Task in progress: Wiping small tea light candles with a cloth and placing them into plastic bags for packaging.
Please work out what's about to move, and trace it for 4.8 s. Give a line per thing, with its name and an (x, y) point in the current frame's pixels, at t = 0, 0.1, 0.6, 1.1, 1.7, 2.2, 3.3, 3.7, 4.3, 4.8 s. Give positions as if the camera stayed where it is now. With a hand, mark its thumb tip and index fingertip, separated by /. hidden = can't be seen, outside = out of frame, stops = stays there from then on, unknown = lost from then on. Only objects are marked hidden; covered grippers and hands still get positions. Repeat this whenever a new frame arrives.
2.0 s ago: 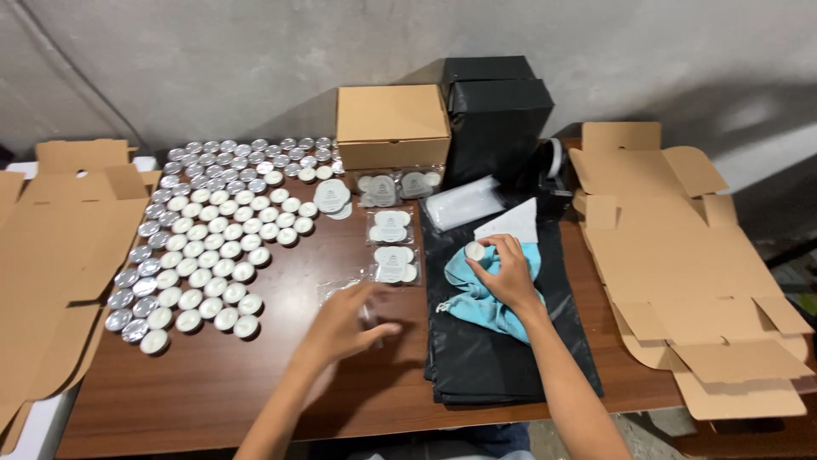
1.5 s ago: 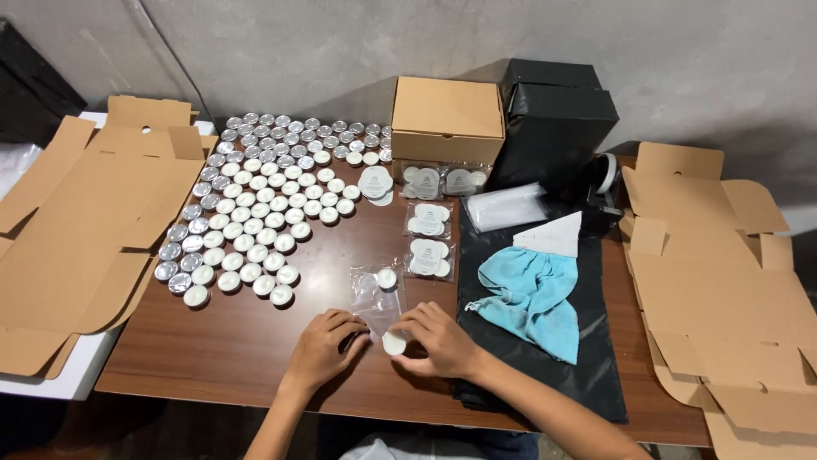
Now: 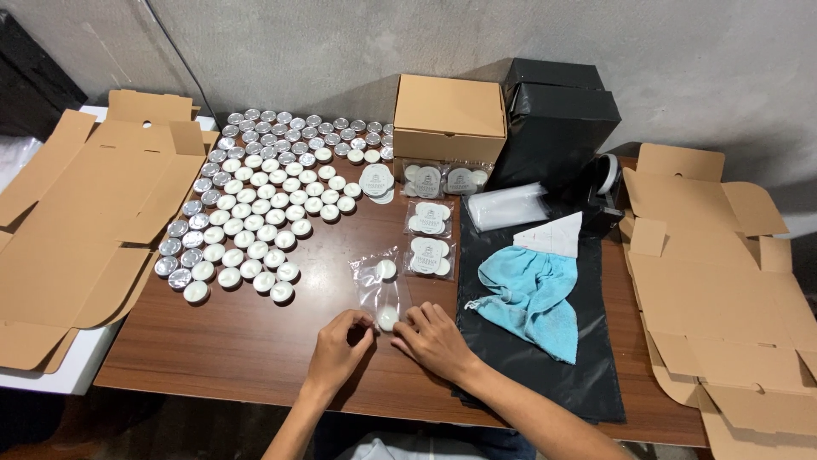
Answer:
white tea light candle: (387, 317) (374, 288) (368, 268) stops
white tea light candle: (281, 291) (281, 291) (281, 291) (281, 291) (281, 291) (281, 291) (312, 302) (468, 268) (502, 265) (501, 265)
left hand: (371, 332)/(372, 321) (373, 333)/(368, 320) (378, 345)/(385, 334) (377, 342)/(383, 333) (370, 335)/(377, 328) (360, 322)/(348, 299) (320, 320)/(307, 297) (467, 284)/(469, 256) (509, 320)/(499, 288) (507, 319)/(499, 286)
right hand: (392, 336)/(402, 327) (389, 341)/(394, 313) (392, 308)/(392, 302) (388, 303)/(382, 295) (394, 298)/(392, 279) (388, 310)/(385, 276) (538, 257)/(542, 256) (536, 261)/(539, 266) (507, 263)/(511, 253) (495, 271)/(500, 257)

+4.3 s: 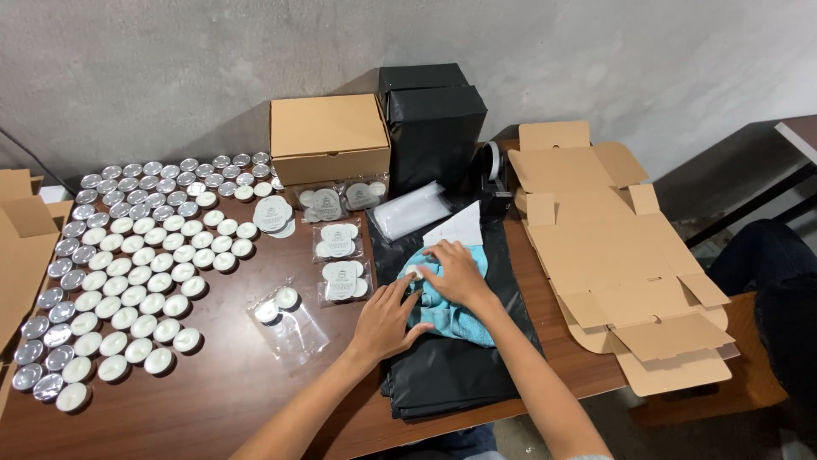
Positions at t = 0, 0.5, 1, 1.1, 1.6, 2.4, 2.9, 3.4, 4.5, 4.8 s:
white tea light candle: (416, 271) (414, 272) (423, 263) (423, 262) (423, 266) (428, 259) (430, 260) (433, 262) (424, 271) (430, 260)

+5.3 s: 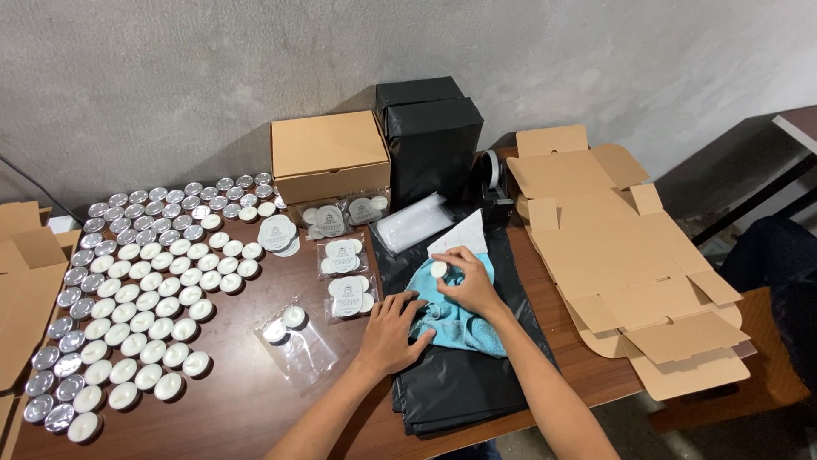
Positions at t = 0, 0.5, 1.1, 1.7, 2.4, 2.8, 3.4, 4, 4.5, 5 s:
white tea light candle: (439, 270) (429, 282) (434, 278) (440, 278) (433, 272) (430, 282) (431, 282) (428, 283) (429, 285) (437, 280)
right hand: (437, 282)/(433, 258) (427, 288)/(422, 275) (430, 289)/(430, 269) (441, 289)/(443, 271) (426, 285)/(438, 258) (428, 295)/(427, 272) (426, 285)/(419, 280) (420, 294)/(425, 275) (429, 296)/(426, 276) (432, 294)/(430, 275)

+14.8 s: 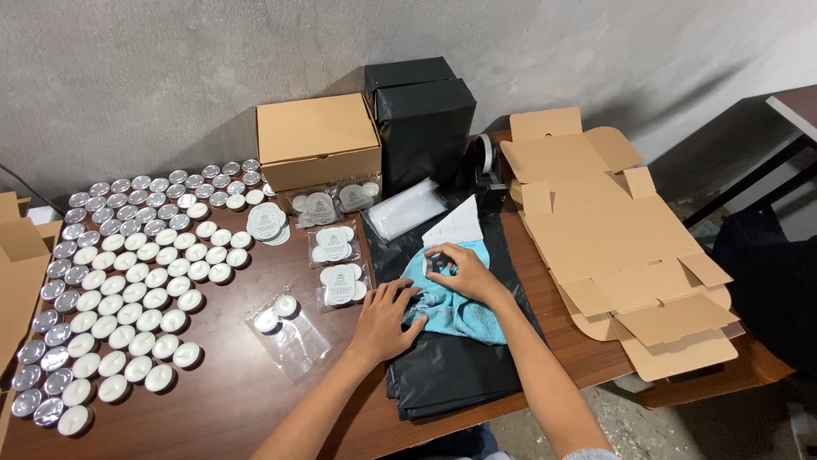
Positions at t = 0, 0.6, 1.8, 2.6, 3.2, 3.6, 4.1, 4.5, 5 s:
right hand: (426, 273)/(423, 254) (433, 274)/(432, 257) (425, 271)/(426, 267) (426, 272)/(433, 254) (424, 281)/(424, 260) (423, 278)/(419, 257) (421, 281)/(425, 262) (435, 265)/(434, 233) (422, 280)/(421, 261)

